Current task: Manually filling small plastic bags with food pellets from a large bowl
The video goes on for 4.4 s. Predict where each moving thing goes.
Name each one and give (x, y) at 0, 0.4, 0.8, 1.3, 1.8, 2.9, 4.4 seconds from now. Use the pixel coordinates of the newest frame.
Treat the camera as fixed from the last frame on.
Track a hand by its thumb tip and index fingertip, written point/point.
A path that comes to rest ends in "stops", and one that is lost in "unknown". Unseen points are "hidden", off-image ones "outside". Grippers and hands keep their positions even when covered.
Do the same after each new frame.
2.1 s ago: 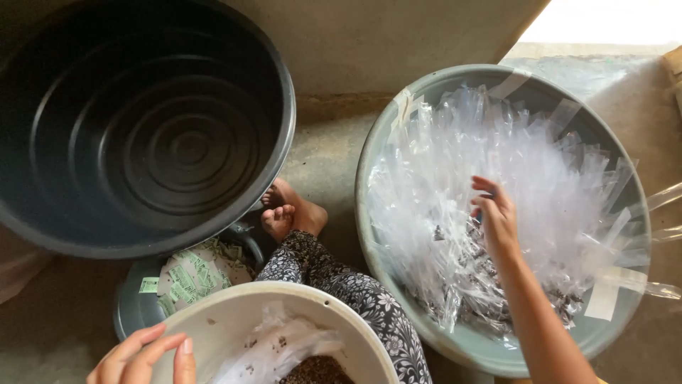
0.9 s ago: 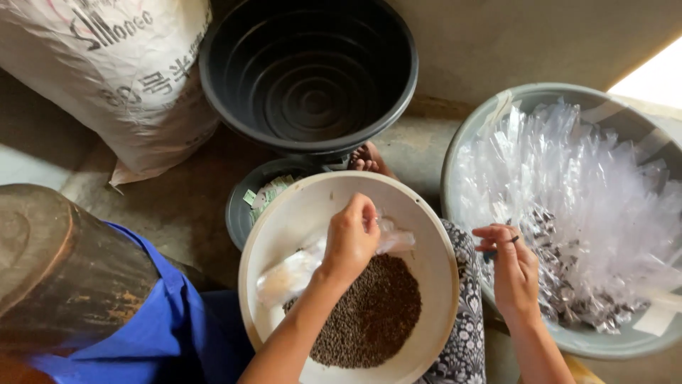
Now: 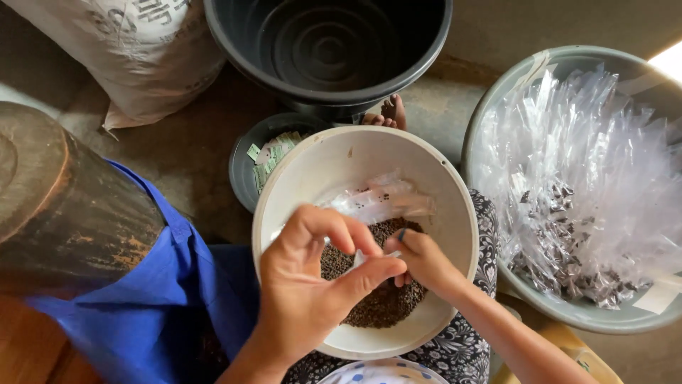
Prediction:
small blue scoop: (400, 237) (444, 241) hidden hidden hidden (471, 278) hidden
narrow clear plastic bag: (364, 261) (409, 269) (381, 246) (415, 245) (410, 253) (417, 208) hidden
left hand: (393, 274)/(347, 252) (431, 277)/(412, 248) (431, 248)/(421, 235) (434, 248)/(437, 243) (393, 253)/(403, 240) (383, 152)/(388, 150) (425, 271)/(430, 260)
right hand: (397, 248)/(389, 253) (455, 228)/(440, 238) (396, 271)/(394, 242) (443, 245)/(430, 247) (417, 259)/(414, 264) (450, 270)/(447, 272) (407, 273)/(389, 254)

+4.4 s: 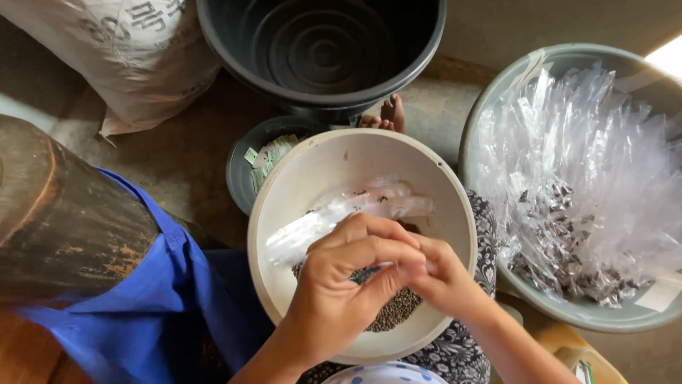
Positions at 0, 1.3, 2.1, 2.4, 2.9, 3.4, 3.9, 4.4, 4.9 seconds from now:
small blue scoop: hidden hidden (417, 223) (436, 244) (422, 272) (543, 245) (475, 243) (397, 241) hidden
narrow clear plastic bag: (375, 271) (400, 251) (398, 243) (406, 248) (387, 229) hidden hidden hidden hidden
narrow clear plastic bag: hidden hidden hidden hidden hidden hidden hidden (369, 290) (389, 272)
left hand: (416, 275)/(421, 265) (447, 269)/(422, 202) (384, 250)/(401, 244) (400, 266)/(404, 247) (372, 193)/(372, 201) (406, 218)/(407, 205) (422, 223)/(428, 219) (391, 286)/(358, 271) (422, 242)/(404, 218)
right hand: (403, 275)/(384, 256) (404, 271)/(395, 264) (402, 219)/(411, 224) (410, 248)/(409, 239) (404, 263)/(397, 266) (530, 239)/(540, 232) (397, 242)/(388, 226) (396, 232)/(391, 250) (402, 261)/(392, 239)

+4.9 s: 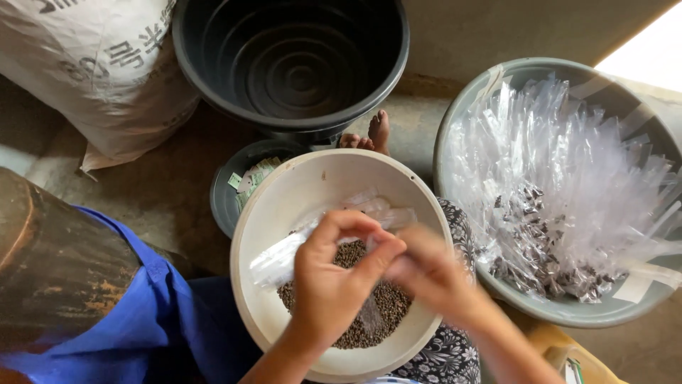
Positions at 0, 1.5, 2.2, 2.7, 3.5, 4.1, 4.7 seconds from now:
small blue scoop: hidden (426, 263) (535, 254) (505, 251) (429, 244) (450, 265) (409, 252)
narrow clear plastic bag: (372, 283) (387, 266) hidden hidden hidden hidden hidden
narrow clear plastic bag: hidden hidden hidden (364, 258) (374, 268) (381, 253) (387, 270)
left hand: (399, 251)/(381, 229) (397, 287)/(401, 267) (401, 224)/(398, 217) (400, 271)/(395, 258) (400, 269)/(381, 240) (356, 251)/(355, 255) (379, 287)/(391, 277)
right hand: (386, 270)/(375, 249) (401, 261)/(397, 256) (521, 245)/(531, 237) (375, 256)/(368, 247) (423, 246)/(406, 236) (429, 274)/(417, 266) (390, 252)/(402, 256)

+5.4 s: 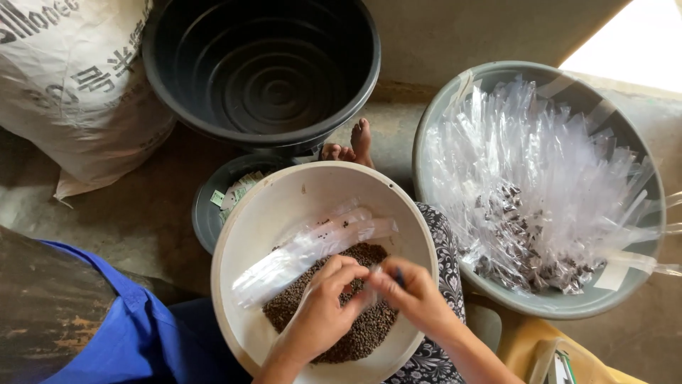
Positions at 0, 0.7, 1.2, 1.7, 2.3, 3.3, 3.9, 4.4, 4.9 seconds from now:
small blue scoop: (399, 278) (522, 244) (457, 250) (379, 258) hidden (415, 246) (402, 252) (393, 256) (381, 312)
narrow clear plastic bag: hidden hidden hidden (342, 320) (371, 250) (360, 233) (372, 258) (364, 269) (323, 276)
left hand: (372, 296)/(371, 279) (386, 227)/(386, 217) (395, 249)/(403, 240) (360, 308)/(341, 300) (362, 261)/(360, 245) (345, 253)/(343, 206) (351, 256)/(358, 236) (359, 292)/(350, 278) (254, 231)/(263, 232)
right hand: (373, 280)/(370, 290) (505, 235)/(520, 228) (371, 262)/(361, 253) (377, 245)/(374, 262) (402, 264)/(386, 257) (381, 269)/(379, 231) (379, 269)/(370, 263) (370, 262)/(369, 256) (355, 306)/(358, 312)

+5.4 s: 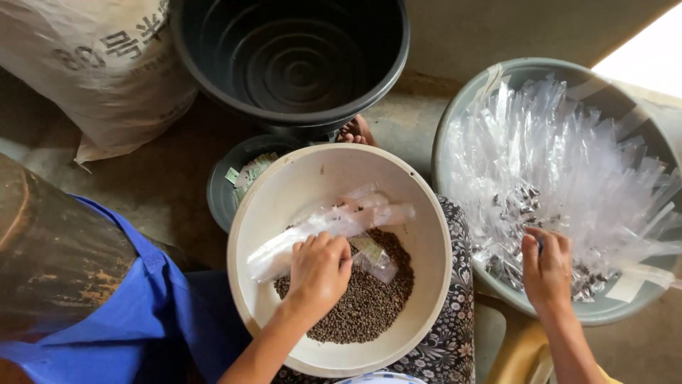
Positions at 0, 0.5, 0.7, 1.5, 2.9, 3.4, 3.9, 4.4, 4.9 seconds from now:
small blue scoop: (539, 246) (383, 246) (364, 259) (404, 240) (378, 321) (387, 270) (397, 270) (529, 241) (465, 248)
narrow clear plastic bag: (372, 256) (367, 263) (364, 268) (350, 289) (362, 281) (371, 255) (383, 254) hidden hidden
left hand: (344, 260)/(345, 258) (381, 245)/(388, 239) (382, 260)/(363, 214) (381, 297)/(365, 287) (366, 246)/(355, 229) (363, 257)/(362, 245) (371, 242)/(369, 246) (401, 223)/(398, 210) (405, 234)/(411, 226)
right hand: (526, 239)/(529, 229) (369, 257)/(358, 245) (380, 255)/(369, 246) (406, 223)/(398, 239) (371, 318)/(359, 318) (362, 279)/(366, 276) (380, 265)/(373, 266) (514, 232)/(518, 229) (382, 248)/(372, 233)

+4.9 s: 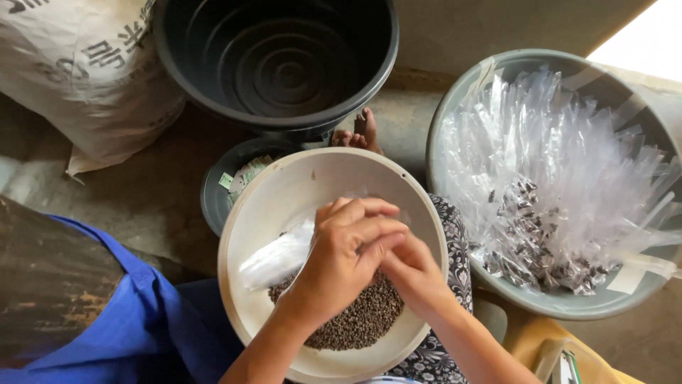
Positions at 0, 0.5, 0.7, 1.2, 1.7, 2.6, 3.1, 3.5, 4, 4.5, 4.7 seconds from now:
small blue scoop: (466, 250) (387, 260) (412, 259) (399, 283) (376, 329) (419, 260) (459, 258) (486, 257) (367, 258) (413, 259) hidden
narrow clear plastic bag: hidden (348, 315) (381, 301) (359, 272) (353, 272) (385, 248) (429, 200) hidden hidden hidden hidden
narrow clear plastic bag: hidden hidden hidden hidden hidden hidden hidden (379, 221) (327, 296) (373, 293) (373, 262)
left hand: (401, 241)/(407, 233) (372, 302)/(348, 291) (402, 312)/(386, 292) (396, 268)/(384, 250) (350, 238)/(354, 222) (391, 275)/(385, 267) (392, 180)/(390, 168) (387, 210)/(385, 209) (352, 316)/(324, 301) (402, 308)/(379, 272) (392, 261)/(371, 235)
right hand: (381, 253)/(370, 238) (391, 238)/(386, 258) (412, 243)/(405, 259) (376, 288)/(371, 257) (374, 325)/(352, 323) (390, 259)/(390, 244) (471, 255)/(462, 248) (504, 232)/(473, 238) (363, 262)/(360, 265) (421, 245)/(407, 253) (371, 285)/(363, 246)

